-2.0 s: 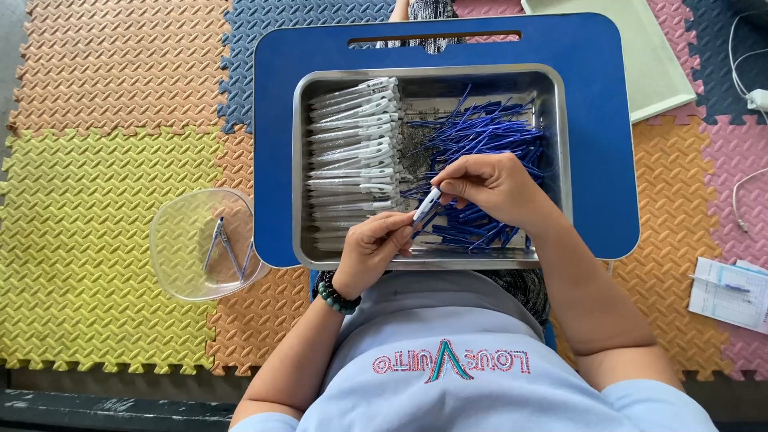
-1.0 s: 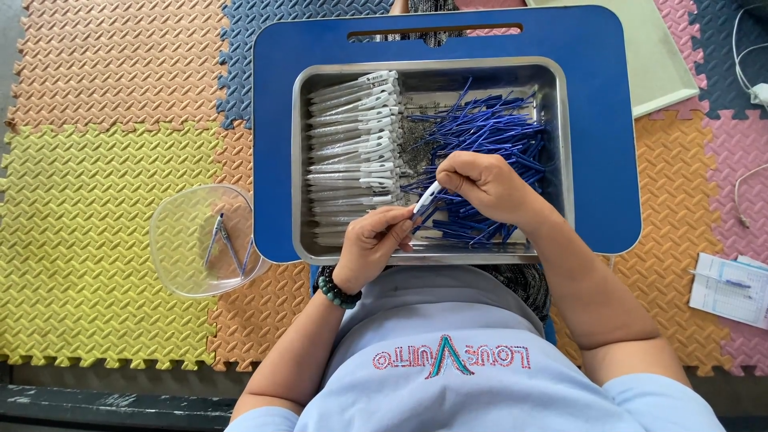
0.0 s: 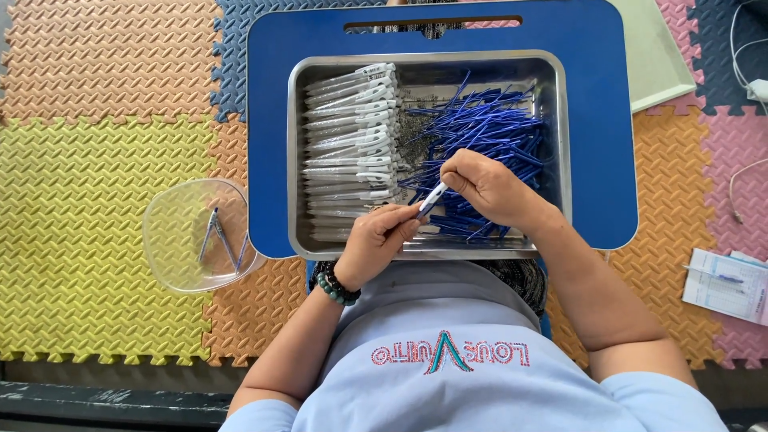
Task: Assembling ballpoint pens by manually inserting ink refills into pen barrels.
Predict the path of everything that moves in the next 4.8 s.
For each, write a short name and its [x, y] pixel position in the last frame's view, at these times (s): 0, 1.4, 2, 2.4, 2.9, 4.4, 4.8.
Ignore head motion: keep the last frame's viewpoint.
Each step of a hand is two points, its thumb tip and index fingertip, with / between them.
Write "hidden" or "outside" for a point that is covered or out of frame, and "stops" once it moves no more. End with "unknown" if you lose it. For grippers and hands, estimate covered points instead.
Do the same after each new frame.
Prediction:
white and clear pen: [425, 209] [191, 190] [219, 243] stops
white and clear pen: hidden hidden hidden hidden [349, 187] [382, 185] [385, 185]
left hand: [414, 220]/[420, 202] [197, 210]/[190, 201] [336, 210]/[343, 203] [356, 220]/[356, 217] [356, 202]/[357, 179] [382, 206]/[382, 185] [383, 206]/[384, 185]
right hand: [447, 168]/[442, 182] [430, 182]/[434, 177] [409, 199]/[418, 191] [416, 192]/[420, 192] [422, 201]/[419, 193] [411, 206]/[424, 191] [413, 207]/[422, 200]

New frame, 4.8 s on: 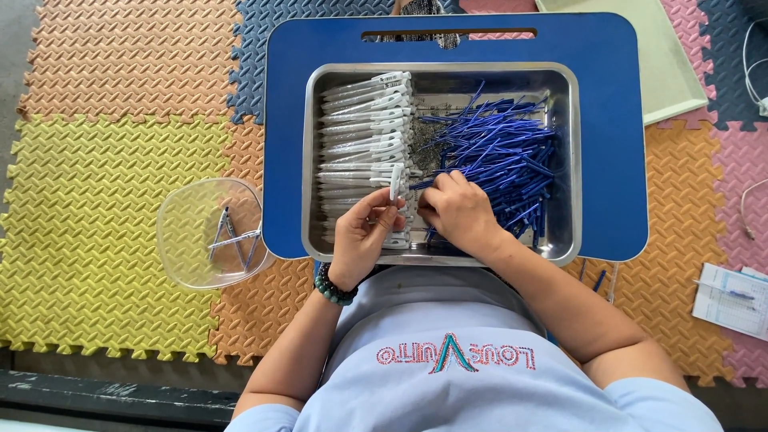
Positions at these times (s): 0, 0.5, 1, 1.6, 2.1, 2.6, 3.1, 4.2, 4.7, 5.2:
white and clear pen: [396, 190] [405, 200] [400, 195] [405, 198] [406, 200] [417, 206] [401, 195] [412, 203] stops
left hand: [394, 209]/[395, 190] [402, 214]/[407, 194] [398, 213]/[403, 193] [400, 216]/[405, 195] [400, 215]/[407, 195] [405, 221]/[417, 202] [398, 212]/[402, 191] [405, 218]/[410, 197] stops
right hand: [422, 212]/[431, 205] [418, 175]/[420, 161] [445, 228]/[446, 220] [433, 187]/[431, 181] [453, 167]/[445, 163] [445, 160]/[436, 172] [455, 233]/[458, 221] [445, 158]/[444, 146] [436, 160]/[430, 155] [429, 169]/[422, 164]

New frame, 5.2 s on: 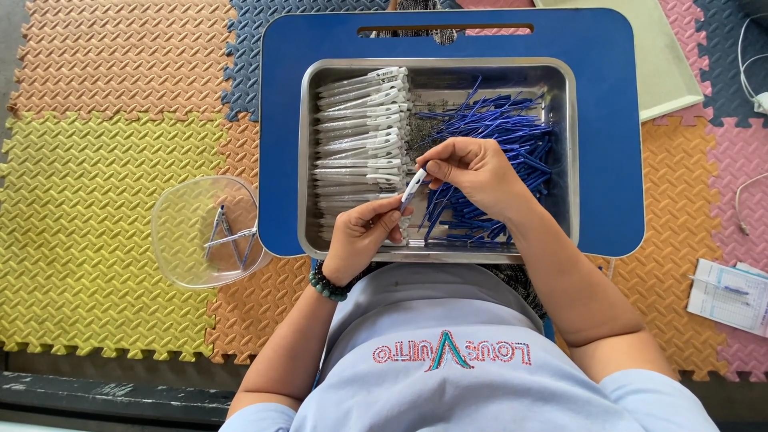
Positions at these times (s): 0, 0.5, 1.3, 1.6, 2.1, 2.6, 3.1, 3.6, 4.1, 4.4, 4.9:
white and clear pen: [408, 197] [407, 196] [201, 185] [205, 196] [213, 217] stops
white and clear pen: hidden hidden hidden hidden hidden [350, 180] [352, 166] [402, 193] [409, 202] [414, 199] [394, 185]
left hand: [399, 215]/[404, 197] [399, 215]/[404, 197] [203, 208]/[197, 196] [223, 202]/[210, 187] [363, 203]/[368, 194] [352, 182]/[350, 172] [349, 170]/[352, 156] [400, 202]/[399, 186] [405, 207]/[409, 194] [410, 207]/[414, 191] [391, 202]/[395, 181]
right hand: [426, 164]/[419, 159] [424, 167]/[419, 166] [417, 190]/[423, 192] [415, 195]/[423, 191] [422, 188]/[426, 192] [425, 187]/[427, 188] [437, 170]/[432, 156] [445, 162]/[444, 138] [446, 171]/[434, 159] [437, 178]/[423, 157] [468, 168]/[472, 167]

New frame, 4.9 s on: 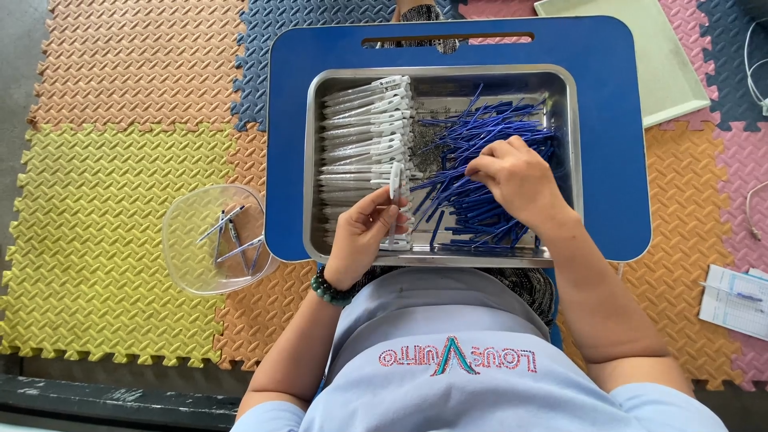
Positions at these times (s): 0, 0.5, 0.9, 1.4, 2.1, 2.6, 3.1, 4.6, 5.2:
white and clear pen: [397, 192] [408, 199] [417, 204] [407, 195] [413, 196] [422, 202] [422, 198] [424, 204] [361, 183]
blue ink refill: [454, 176] [460, 165] [468, 168] hidden hidden hidden hidden hidden hidden
blue pen plunger: hidden hidden hidden [429, 184] [438, 178] [442, 182] [446, 174] [445, 187] hidden
left hand: [394, 208]/[398, 187] [399, 215]/[405, 195] [403, 214]/[411, 195] [402, 210]/[408, 190] [405, 213]/[409, 192] [411, 215]/[420, 194] [410, 217]/[414, 201] [412, 222]/[416, 208] [353, 204]/[352, 183]
right hand: [470, 174]/[474, 173] [497, 152]/[493, 156] [509, 147]/[503, 148] [443, 192]/[440, 186] [448, 179]/[446, 172] [450, 178]/[439, 169] [459, 161]/[457, 154] [451, 184]/[444, 181] [443, 174]/[439, 171]

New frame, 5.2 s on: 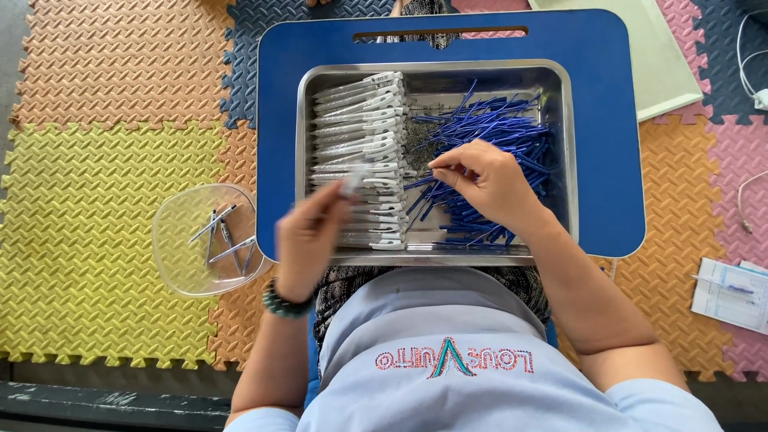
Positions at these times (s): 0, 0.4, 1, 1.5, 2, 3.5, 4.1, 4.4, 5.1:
white and clear pen: [349, 186] [240, 262] stops
white and clear pen: hidden hidden [358, 179] [334, 163] [393, 184] [421, 175] [411, 169] [408, 169] [429, 197]
left hand: [347, 202]/[345, 181] [215, 222]/[206, 210] [352, 187]/[357, 184] [335, 166]/[332, 147] [396, 202]/[394, 184] [423, 192]/[418, 170] [413, 182]/[405, 161] [411, 183]/[405, 162] [425, 212]/[431, 189]
right hand: [438, 171]/[433, 167] [424, 181]/[432, 186] [415, 184]/[421, 180] [441, 180]/[439, 172] [452, 168]/[449, 160] [437, 174]/[437, 171] [435, 176]/[434, 166] [428, 184]/[427, 166] [458, 166]/[452, 156]

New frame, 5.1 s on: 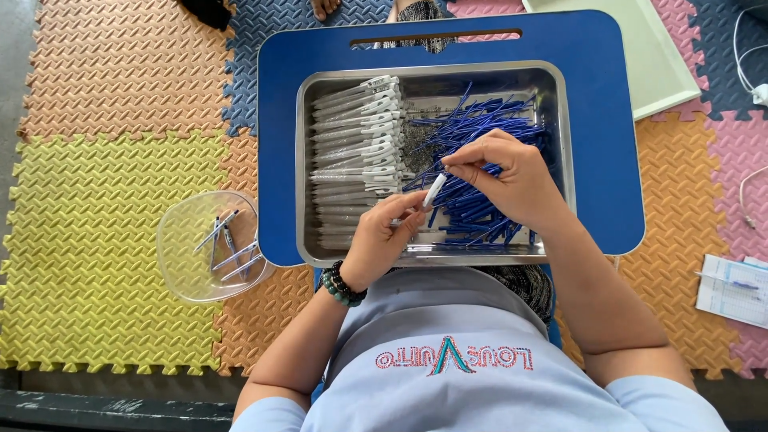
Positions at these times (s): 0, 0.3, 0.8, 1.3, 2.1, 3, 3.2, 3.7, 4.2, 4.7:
white and clear pen: [427, 199] [421, 198] [414, 204] [428, 214] [429, 216] [429, 213] [431, 215] [436, 213] [430, 217] [428, 220]
blue pen plunger: hidden hidden hidden hidden hidden [452, 190] [457, 187] [466, 174] [459, 176] [455, 179]
left hand: [423, 214]/[428, 191] [419, 213]/[423, 191] [415, 219]/[414, 197] [423, 226]/[427, 204] [423, 225]/[427, 204] [423, 226]/[427, 203] [423, 225]/[430, 203] [429, 226]/[439, 203] [429, 230]/[436, 208] [426, 228]/[433, 210]
right hand: [454, 168]/[447, 158] [510, 136]/[507, 125] [516, 159]/[516, 155] [533, 122]/[530, 121] [468, 178]/[456, 163] [467, 190]/[463, 186] [474, 182]/[468, 178] [475, 159]/[480, 150] [462, 171]/[461, 164] [456, 178]/[451, 174]

